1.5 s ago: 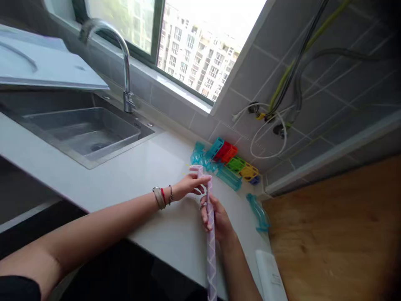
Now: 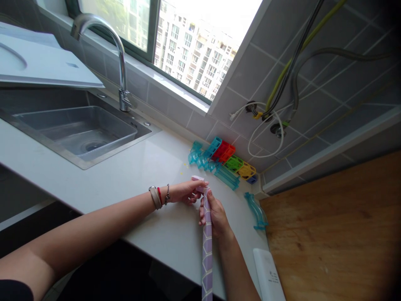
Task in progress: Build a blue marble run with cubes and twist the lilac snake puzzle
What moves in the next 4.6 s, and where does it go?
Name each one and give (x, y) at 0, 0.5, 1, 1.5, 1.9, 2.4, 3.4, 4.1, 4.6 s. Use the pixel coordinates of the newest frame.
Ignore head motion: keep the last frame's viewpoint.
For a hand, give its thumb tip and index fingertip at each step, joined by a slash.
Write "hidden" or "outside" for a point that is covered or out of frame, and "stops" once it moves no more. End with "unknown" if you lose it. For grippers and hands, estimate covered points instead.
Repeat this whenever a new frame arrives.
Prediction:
left hand: (211, 183)/(201, 195) (210, 194)/(218, 189) (210, 185)/(207, 191) (207, 175)/(203, 184) (212, 189)/(198, 193) (208, 175)/(209, 181) (207, 175)/(199, 189) (209, 179)/(202, 190) (211, 182)/(197, 193)
right hand: (211, 190)/(202, 203) (215, 190)/(208, 208) (212, 191)/(202, 207) (213, 191)/(201, 204) (213, 190)/(202, 205) (217, 187)/(207, 201) (212, 190)/(201, 204) (214, 189)/(202, 202) (211, 190)/(204, 208)

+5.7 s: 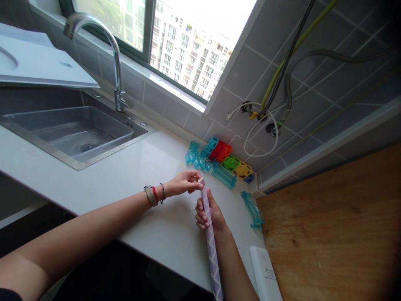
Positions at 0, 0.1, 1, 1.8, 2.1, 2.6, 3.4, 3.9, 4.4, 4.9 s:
lilac snake puzzle: (211, 237) (210, 236) (192, 219) (201, 179) (194, 166) (198, 185) (131, 174) (139, 160) (153, 151) (149, 154)
left hand: (205, 187)/(199, 183) (205, 184)/(197, 184) (204, 177)/(206, 193) (199, 174)/(206, 177) (191, 162)/(198, 163) (201, 182)/(202, 185) (125, 178)/(124, 169) (144, 160)/(144, 150) (153, 152)/(150, 142) (153, 150)/(151, 143)
right hand: (210, 187)/(202, 209) (208, 189)/(199, 210) (247, 194)/(237, 196) (205, 190)/(199, 192) (206, 189)/(197, 194) (203, 189)/(196, 195) (193, 196)/(189, 195) stops

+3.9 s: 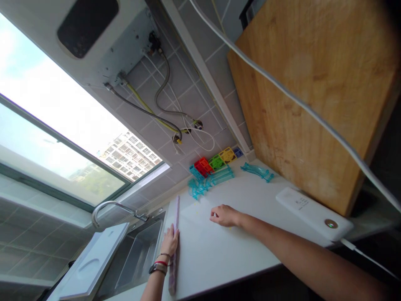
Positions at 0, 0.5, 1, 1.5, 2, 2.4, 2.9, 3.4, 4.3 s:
lilac snake puzzle: (175, 234) (177, 219) (177, 224) (177, 227) stops
left hand: (177, 230)/(173, 225) (178, 219)/(173, 215) (177, 218)/(173, 215) (181, 211)/(172, 204) (201, 227)/(197, 217) (200, 227)/(197, 218) (199, 226)/(198, 219) (203, 230)/(205, 214) (210, 231)/(206, 217)
right hand: (211, 220)/(212, 219) (212, 219)/(212, 219) (212, 218)/(213, 219) (212, 211)/(215, 216) (216, 201)/(220, 205) (217, 198)/(222, 202) (235, 174)/(235, 169) (254, 164)/(252, 158) (224, 177)/(224, 174)

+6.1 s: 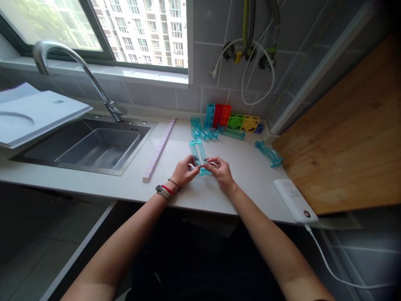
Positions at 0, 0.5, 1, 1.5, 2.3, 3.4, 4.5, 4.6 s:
straight translucent blue track: (197, 156) (195, 157) (193, 153) (191, 149) (185, 142) (181, 146) stops
straight translucent blue track: (201, 157) (207, 155) (211, 156) (224, 144) (231, 142) (226, 146) stops
straight translucent blue track: (232, 132) (232, 132) (232, 132) (232, 132) (232, 132) (227, 130) (216, 154) (215, 154)
straight translucent blue track: (232, 135) (232, 135) (232, 135) (232, 135) (232, 135) (227, 132) (218, 154) (218, 155)
left hand: (200, 166)/(199, 163) (198, 164)/(198, 160) (197, 161)/(194, 153) (192, 158)/(190, 148) (188, 147)/(185, 142) (195, 150)/(199, 150) (213, 163)/(210, 148) (212, 161)/(210, 152)
right hand: (205, 166)/(209, 163) (210, 161)/(211, 162) (213, 158)/(213, 160) (227, 147)/(229, 150) (231, 145)/(234, 147) (230, 133)/(230, 133) (216, 154)/(219, 150) (215, 156)/(218, 151)

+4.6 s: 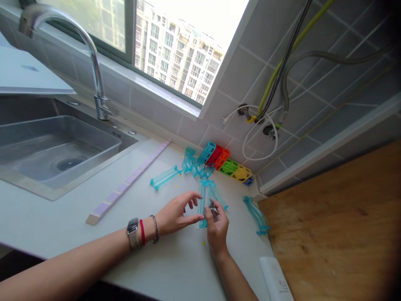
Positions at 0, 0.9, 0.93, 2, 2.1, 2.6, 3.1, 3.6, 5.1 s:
straight translucent blue track: (165, 178) (165, 178) (165, 178) (168, 174) (168, 174) (169, 177) (171, 181) (175, 186) (184, 192)
straight translucent blue track: (219, 197) (219, 197) (219, 197) (219, 197) (219, 197) (216, 196) (210, 200) (215, 201) (213, 195)
straight translucent blue track: (204, 203) (181, 182) (180, 182) (178, 191) (178, 191) (178, 191) (178, 191) (178, 191) (181, 201)
straight translucent blue track: (207, 205) (222, 199) (222, 199) (203, 205) (205, 204) (207, 206) (207, 206) (207, 206) (214, 205)
left hand: (202, 219)/(202, 202) (186, 186)/(184, 179) (185, 185)/(184, 178) (175, 184)/(174, 183) (175, 186)/(174, 183) (169, 184)/(171, 181) (172, 185)/(175, 184) (175, 187)/(179, 187) (180, 196)/(182, 196)
right hand: (206, 208)/(209, 201) (225, 204)/(220, 199) (225, 204)/(221, 199) (202, 210)/(205, 210) (206, 207)/(208, 206) (209, 199)/(211, 198) (207, 197)/(208, 199) (213, 200)/(213, 201) (215, 201)/(213, 200)

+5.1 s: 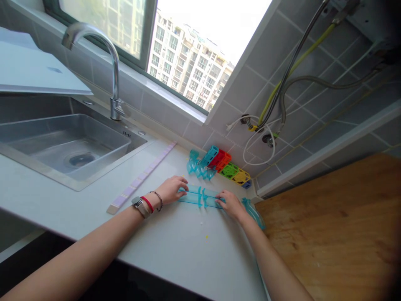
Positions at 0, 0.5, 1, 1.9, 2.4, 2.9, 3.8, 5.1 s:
straight translucent blue track: (190, 190) (190, 189) (187, 189) (190, 188) (195, 184) (195, 184) (192, 184) (203, 189)
straight translucent blue track: (215, 195) (214, 194) (214, 194) (215, 194) (224, 198) (224, 198) (225, 202) (228, 199)
straight translucent blue track: (188, 198) (188, 198) (185, 198) (188, 196) (195, 188) (195, 188) (191, 190) (204, 194)
straight translucent blue track: (216, 203) (214, 202) (216, 203) (214, 201) (224, 208) (224, 208) (222, 211) (226, 213)
left hand: (186, 193)/(188, 194) (187, 193)/(189, 193) (167, 156)/(177, 168) (192, 200)/(191, 201) (196, 189)/(193, 191) (196, 189)/(193, 191) (192, 180)/(189, 183) (198, 202)/(198, 199)
right hand: (217, 200)/(214, 199) (215, 199)/(213, 196) (239, 193)/(237, 193) (212, 197)/(211, 197) (224, 197)/(224, 195) (226, 198)/(225, 199) (226, 200)/(224, 201) (227, 209)/(223, 204)

